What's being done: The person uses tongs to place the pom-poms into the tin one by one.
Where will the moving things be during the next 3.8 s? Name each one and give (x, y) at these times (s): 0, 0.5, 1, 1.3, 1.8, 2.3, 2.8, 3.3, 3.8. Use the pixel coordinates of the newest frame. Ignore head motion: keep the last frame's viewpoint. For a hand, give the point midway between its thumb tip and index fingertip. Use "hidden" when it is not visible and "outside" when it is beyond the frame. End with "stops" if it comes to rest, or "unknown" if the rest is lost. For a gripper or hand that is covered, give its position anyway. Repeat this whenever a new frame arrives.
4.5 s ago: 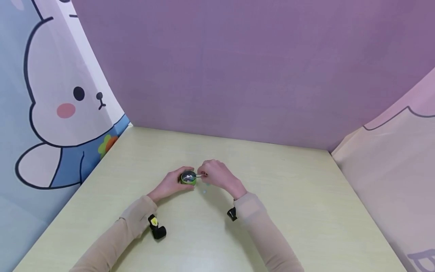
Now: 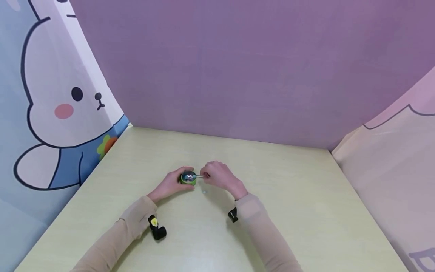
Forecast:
small metal tongs: (201, 176) (200, 176) (201, 177) (203, 176) (210, 181) (210, 190) (210, 191) (209, 187) (200, 174)
pale blue pom-pom: (205, 192) (205, 192) (205, 192) (205, 192) (205, 192) (205, 192) (203, 191) (202, 188) (193, 176)
right hand: (206, 178) (204, 179) (203, 180) (206, 178) (213, 183) (213, 192) (212, 193) (212, 188) (203, 176)

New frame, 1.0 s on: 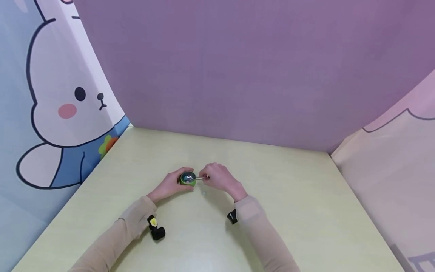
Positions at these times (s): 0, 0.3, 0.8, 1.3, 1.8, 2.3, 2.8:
small metal tongs: (201, 178) (204, 176) (210, 181) (211, 190) (211, 191) (210, 187) (201, 174)
pale blue pom-pom: (205, 193) (205, 193) (205, 193) (205, 193) (203, 191) (202, 188) (193, 176)
right hand: (204, 180) (207, 178) (213, 183) (214, 192) (212, 193) (212, 189) (204, 176)

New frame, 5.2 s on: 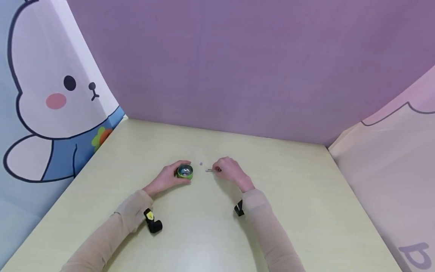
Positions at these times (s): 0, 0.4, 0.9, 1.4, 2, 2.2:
small metal tongs: (214, 170) (212, 169) (207, 166) (202, 168) stops
pale peach pom-pom: (207, 170) (206, 169) (199, 167) (194, 168) (190, 170) hidden
right hand: (216, 173) (215, 171) (208, 168) (203, 168) stops

